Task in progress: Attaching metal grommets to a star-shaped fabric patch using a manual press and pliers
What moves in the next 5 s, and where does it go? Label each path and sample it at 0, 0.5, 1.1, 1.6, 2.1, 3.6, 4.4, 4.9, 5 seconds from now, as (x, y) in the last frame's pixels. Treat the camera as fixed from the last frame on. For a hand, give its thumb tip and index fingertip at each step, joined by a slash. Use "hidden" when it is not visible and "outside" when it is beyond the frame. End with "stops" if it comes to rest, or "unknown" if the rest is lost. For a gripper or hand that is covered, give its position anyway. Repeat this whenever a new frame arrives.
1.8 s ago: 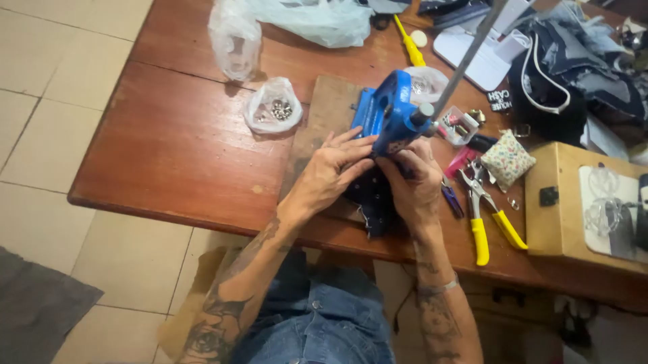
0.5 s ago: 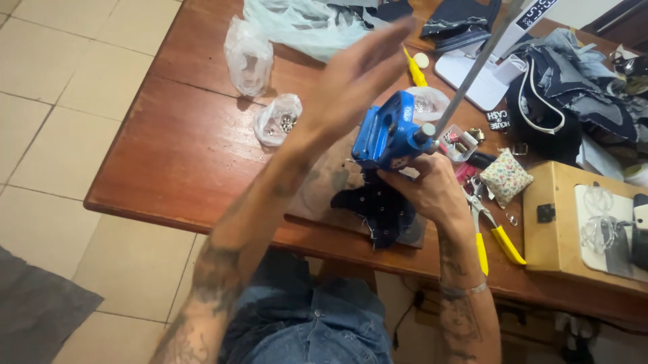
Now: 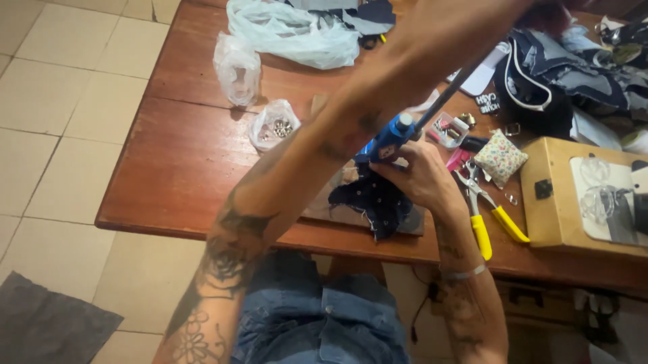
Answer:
star-shaped denim patch: (373, 200) (360, 187) (379, 200) (358, 185) (379, 211) (398, 231) (384, 204) (362, 219) (362, 219)
metal lever of the blue hand press: (454, 86) (442, 150) (423, 189) (424, 176) hidden (430, 94) stops
left hand: (588, 10)/(596, 2) (514, 234)/(547, 224) (439, 328)/(459, 313) (477, 312)/(483, 281) unknown
right hand: (370, 165)/(372, 160) (373, 166)/(376, 157) (378, 165)/(382, 159) (403, 192)/(405, 152) (370, 194)/(373, 179) (414, 228)/(418, 224) (422, 221)/(422, 204) (407, 240)/(420, 210) (418, 236)/(437, 206)

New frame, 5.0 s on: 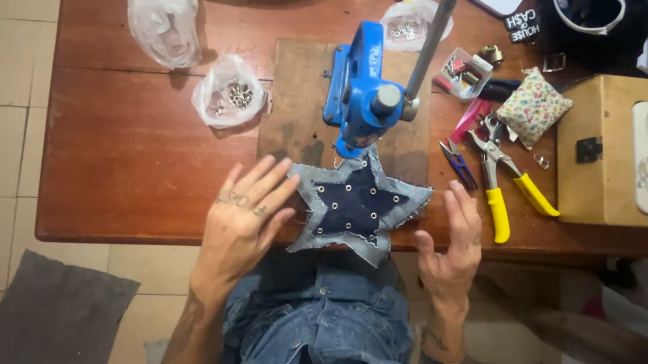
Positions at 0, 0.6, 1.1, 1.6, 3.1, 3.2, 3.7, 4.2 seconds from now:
star-shaped denim patch: (355, 204) (355, 204) (355, 204) (347, 205) (335, 237) (333, 246) (329, 264) (328, 273)
left hand: (296, 208)/(300, 175) (233, 203)/(217, 170) (195, 214)/(183, 183) (336, 172)/(335, 153) (321, 248)/(328, 251) (313, 252)/(322, 262) (289, 281)/(302, 254) (310, 306)/(315, 290)
right hand: (416, 233)/(443, 192) (422, 226)/(449, 197) (474, 223)/(492, 213) (442, 215)/(457, 197) (344, 232)/(337, 228) (336, 247)/(332, 245) (340, 265)/(333, 267) (335, 274)/(329, 275)

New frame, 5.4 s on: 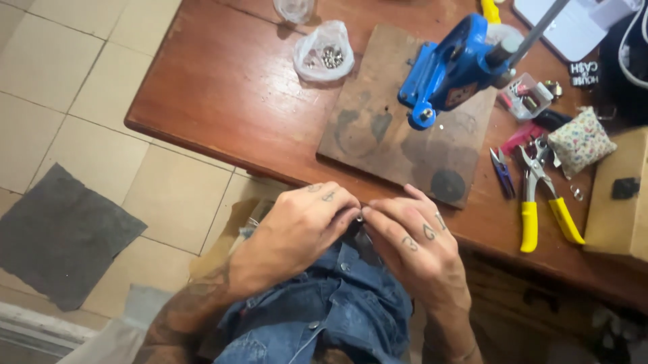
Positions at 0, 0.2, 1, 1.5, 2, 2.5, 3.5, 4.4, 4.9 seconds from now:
star-shaped denim patch: (354, 233) (356, 232) (368, 203) (372, 213) (399, 200) (394, 199) (378, 161) (365, 119) (365, 119)
purple thread snips: (503, 173) (503, 173) (503, 173) (503, 173) (503, 173) (503, 173) (503, 173) (503, 155) (411, 165)
left hand: (358, 213)/(353, 211) (360, 212)/(357, 210) (383, 204)/(385, 199) (389, 206)/(388, 206) (397, 191)/(399, 184) (398, 197)/(402, 197) (365, 141)/(368, 116) (390, 178)/(396, 145) (389, 172)/(397, 154)
right hand: (367, 224)/(366, 212) (368, 220)/(368, 212) (392, 202)/(394, 202) (402, 205)/(401, 209) (420, 192)/(420, 182) (403, 199)/(424, 181) (421, 166)/(422, 159) (507, 164)/(505, 156) (402, 177)/(412, 158)

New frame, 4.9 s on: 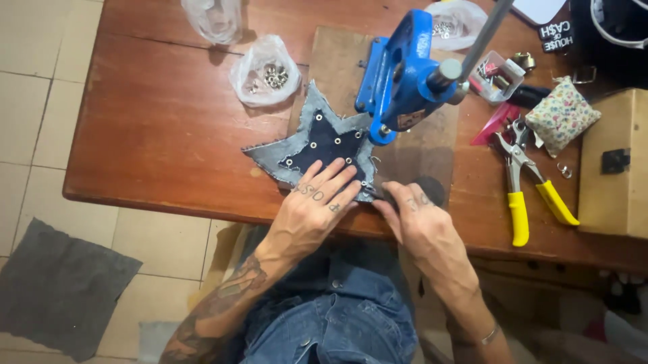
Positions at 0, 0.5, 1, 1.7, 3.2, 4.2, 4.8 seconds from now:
star-shaped denim patch: (322, 150) (318, 148) (321, 148) (324, 150) (361, 182) (387, 225) (384, 228)
purple thread snips: (381, 194) (395, 187) (387, 180) (471, 180) (483, 197) stops
left hand: (360, 202)/(364, 183) (358, 201)/(363, 182) (356, 202)/(363, 182) (356, 198)/(369, 185) (377, 200)/(381, 191) (387, 233)/(391, 223) (376, 236)/(375, 223)
right hand: (375, 203)/(382, 181) (383, 196)/(401, 175) (376, 186)/(387, 173) (458, 182)/(475, 163) (386, 192)/(393, 179) (420, 197)/(409, 196) (375, 230)/(384, 203)

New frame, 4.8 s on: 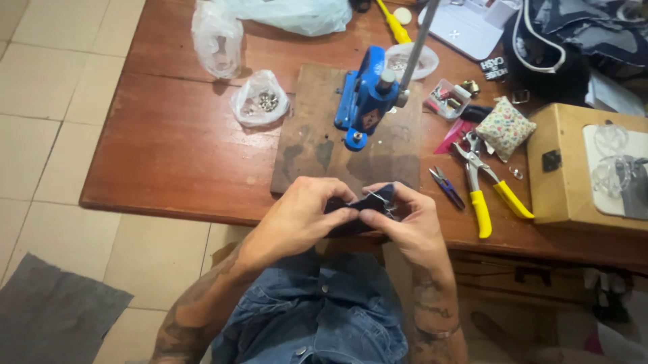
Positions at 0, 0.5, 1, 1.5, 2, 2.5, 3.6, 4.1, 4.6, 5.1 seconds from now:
star-shaped denim patch: (362, 210) (361, 218) (360, 240) (354, 211) (345, 208) (346, 216) (242, 237) (225, 247) (263, 244) (272, 250)
small metal grommet: hidden hidden hidden hidden hidden hidden hidden (271, 94) (370, 141) hidden
left hand: (355, 213)/(354, 205) (350, 224)/(348, 218) (361, 235)/(359, 234) (349, 215)/(348, 204) (340, 205)/(340, 200) (347, 191)/(348, 190) (239, 236)/(241, 237) (216, 248)/(221, 248) (252, 243)/(257, 241) (270, 245)/(273, 244)
right hand: (356, 214)/(362, 192) (361, 223)/(362, 224) (379, 231)/(368, 229) (361, 210)/(359, 210) (352, 208)/(355, 201) (359, 190)/(356, 195) (278, 113)/(276, 108) (264, 94)/(267, 94) (369, 148)/(370, 135) (380, 152)/(375, 137)

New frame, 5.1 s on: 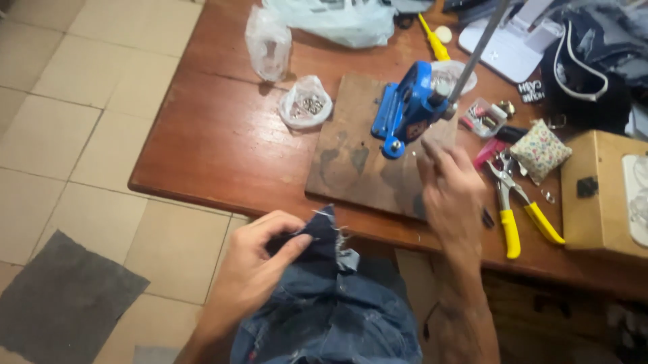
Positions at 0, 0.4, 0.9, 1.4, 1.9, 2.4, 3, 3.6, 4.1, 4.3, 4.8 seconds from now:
star-shaped denim patch: (312, 241) (386, 207) (392, 187) (394, 180) (389, 178) (387, 178) (389, 180) (386, 179) (381, 183) stops
left hand: (311, 235)/(313, 235) (391, 185)/(389, 178) (404, 153)/(396, 152) (401, 142)/(396, 144) (393, 133)/(389, 137) (392, 135)/(387, 139) (392, 135)/(391, 115) (399, 142)/(402, 132) (399, 146)/(401, 128) (404, 145)/(403, 115) (402, 146)/(403, 119)
right hand: (421, 158)/(417, 144) (394, 184)/(393, 179) (409, 149)/(408, 159) (412, 136)/(410, 146) (397, 129)/(399, 145) (394, 129)/(400, 143) (394, 133)/(401, 147) (398, 128)/(400, 144) (402, 131)/(402, 135) (402, 140)/(403, 144) (395, 133)/(396, 145)

